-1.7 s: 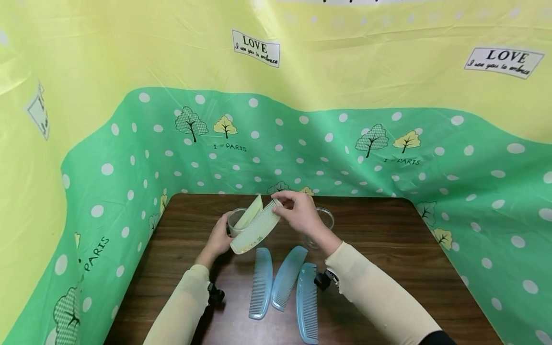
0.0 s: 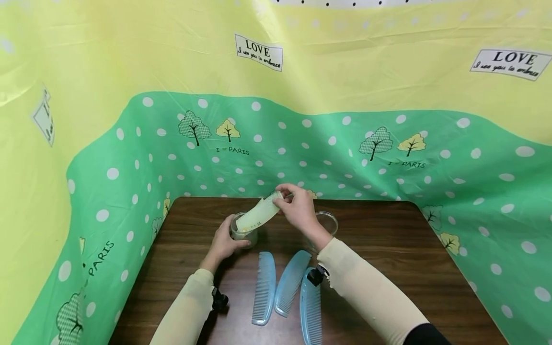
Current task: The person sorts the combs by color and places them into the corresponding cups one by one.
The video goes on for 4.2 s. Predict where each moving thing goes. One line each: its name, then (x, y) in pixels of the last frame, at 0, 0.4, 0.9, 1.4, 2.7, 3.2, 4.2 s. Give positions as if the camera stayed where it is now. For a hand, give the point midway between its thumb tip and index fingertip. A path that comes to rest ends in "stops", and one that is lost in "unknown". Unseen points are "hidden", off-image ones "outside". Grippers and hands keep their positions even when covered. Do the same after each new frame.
pale green comb: (259, 215) (254, 215) (251, 218) stops
right hand: (283, 195) (276, 196) (270, 199) (265, 198) (264, 202) (268, 206) (273, 227)

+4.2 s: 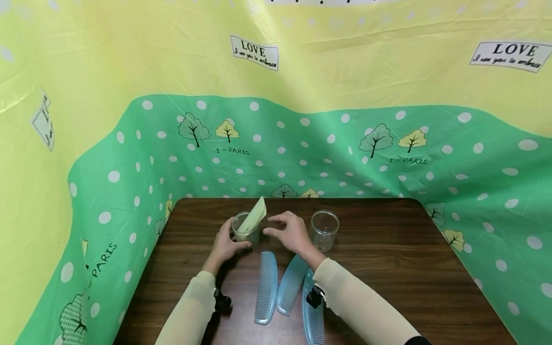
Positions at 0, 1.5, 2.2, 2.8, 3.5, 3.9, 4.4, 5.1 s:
right hand: (274, 226) (273, 252) (271, 258) (271, 262) (274, 258) (278, 255) (281, 253) (284, 247)

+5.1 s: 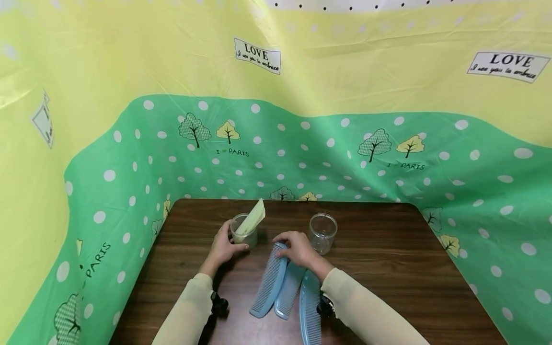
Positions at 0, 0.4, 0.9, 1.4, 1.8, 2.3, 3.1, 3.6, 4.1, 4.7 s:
translucent blue comb: (271, 282) (271, 279) (274, 276) (275, 273) (279, 267) (288, 257) (309, 242) (323, 233) (337, 225) (347, 220)
right hand: (282, 249) (285, 246) (290, 245) (294, 242) (300, 238) (313, 229) (338, 216) (355, 210) (371, 203) (385, 199)

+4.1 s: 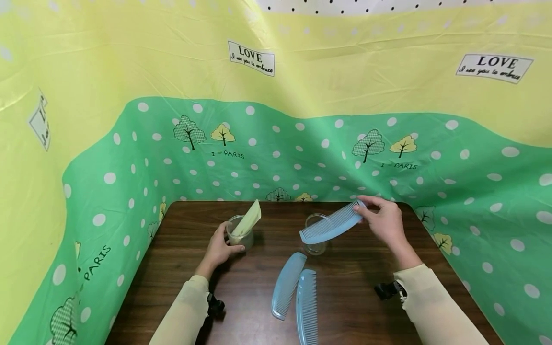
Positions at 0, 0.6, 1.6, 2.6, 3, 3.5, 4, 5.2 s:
translucent blue comb: (332, 224) (342, 219) (332, 220) (323, 228) stops
right hand: (365, 202) (379, 198) (359, 199) (343, 205) (342, 208) (346, 208) (347, 222) (332, 261)

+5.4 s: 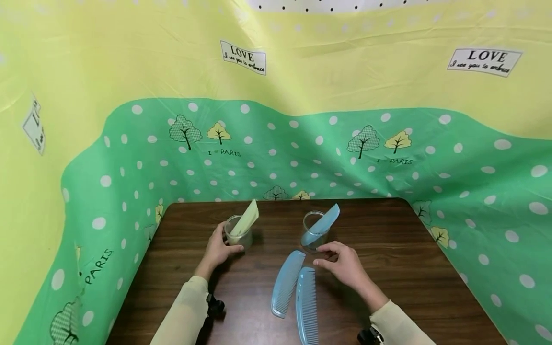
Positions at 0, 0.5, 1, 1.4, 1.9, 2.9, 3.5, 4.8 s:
translucent blue comb: (306, 307) (306, 307) (306, 307) (305, 305) (305, 304) (309, 303) (314, 299) (318, 284)
right hand: (324, 258) (318, 262) (316, 270) (315, 276) (315, 277) (323, 272) (329, 265) (340, 254)

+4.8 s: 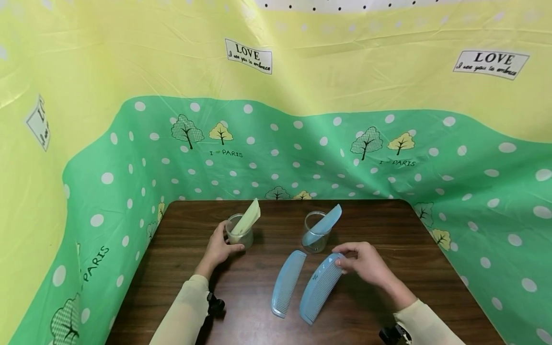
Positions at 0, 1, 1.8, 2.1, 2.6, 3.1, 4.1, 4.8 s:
translucent blue comb: (320, 287) (321, 263) (327, 236) (332, 225) (339, 212) (340, 211) (328, 217) (323, 225)
right hand: (343, 258) (350, 242) (365, 222) (371, 213) (377, 203) (376, 199) (353, 202) (346, 206)

